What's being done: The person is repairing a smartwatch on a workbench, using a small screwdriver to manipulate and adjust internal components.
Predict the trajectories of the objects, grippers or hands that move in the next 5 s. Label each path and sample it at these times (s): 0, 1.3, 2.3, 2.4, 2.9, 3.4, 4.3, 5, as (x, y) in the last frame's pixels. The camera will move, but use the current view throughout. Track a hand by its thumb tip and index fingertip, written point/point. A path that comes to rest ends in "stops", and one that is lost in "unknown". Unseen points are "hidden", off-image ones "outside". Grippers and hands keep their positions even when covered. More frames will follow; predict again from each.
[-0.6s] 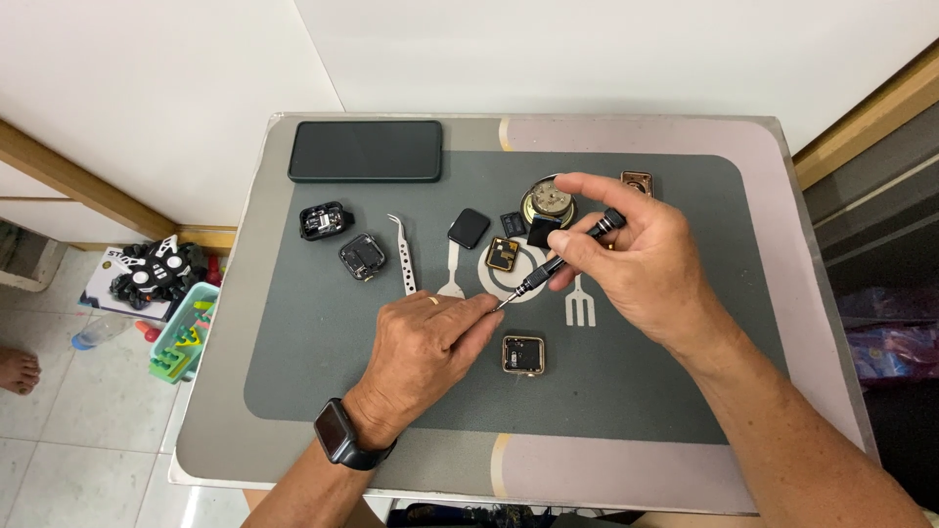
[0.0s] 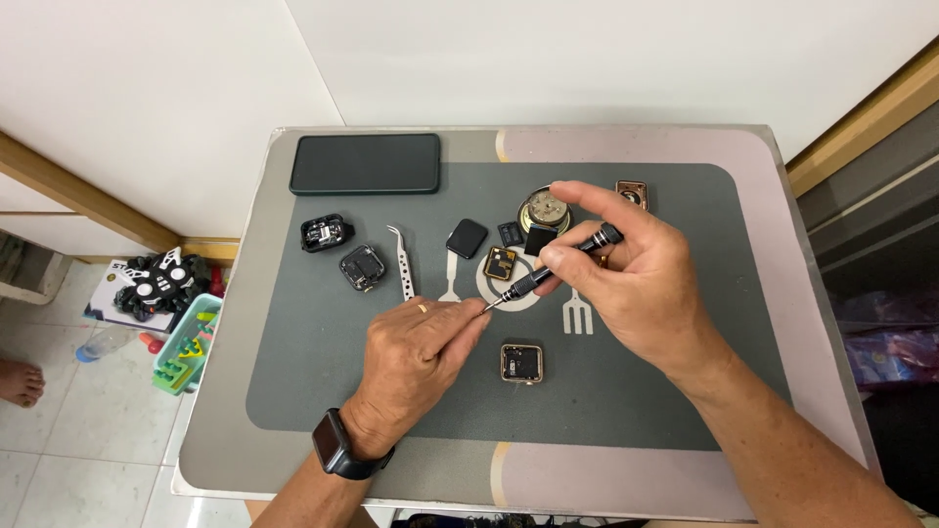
small black precision screwdriver: (553, 268) (554, 273) (546, 283) (546, 284) (527, 308) (555, 295) (555, 328) (555, 332)
left hand: (487, 317)/(481, 305) (491, 321)/(488, 306) (482, 311)/(478, 307) (481, 312)/(479, 308) (477, 311)/(472, 311) (514, 378)/(505, 314) (515, 387)/(511, 346) (514, 385)/(512, 349)
right hand: (548, 253)/(550, 195) (549, 261)/(555, 196) (536, 276)/(537, 214) (537, 275)/(534, 216) (516, 307)/(510, 266) (536, 294)/(524, 241) (537, 325)/(498, 282) (536, 326)/(495, 288)

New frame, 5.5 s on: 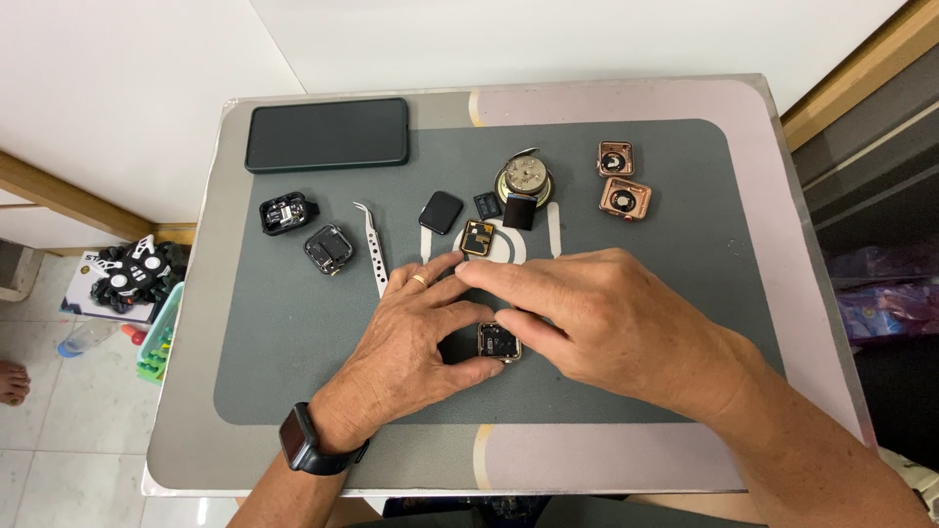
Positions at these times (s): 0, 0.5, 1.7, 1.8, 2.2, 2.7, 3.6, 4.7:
right hand: (503, 312)/(465, 266) (492, 303)/(461, 261) (511, 323)/(450, 270) (503, 311)/(457, 272) (503, 307)/(462, 262) (502, 304)/(462, 267) (506, 314)/(452, 282) (506, 306)/(456, 266)

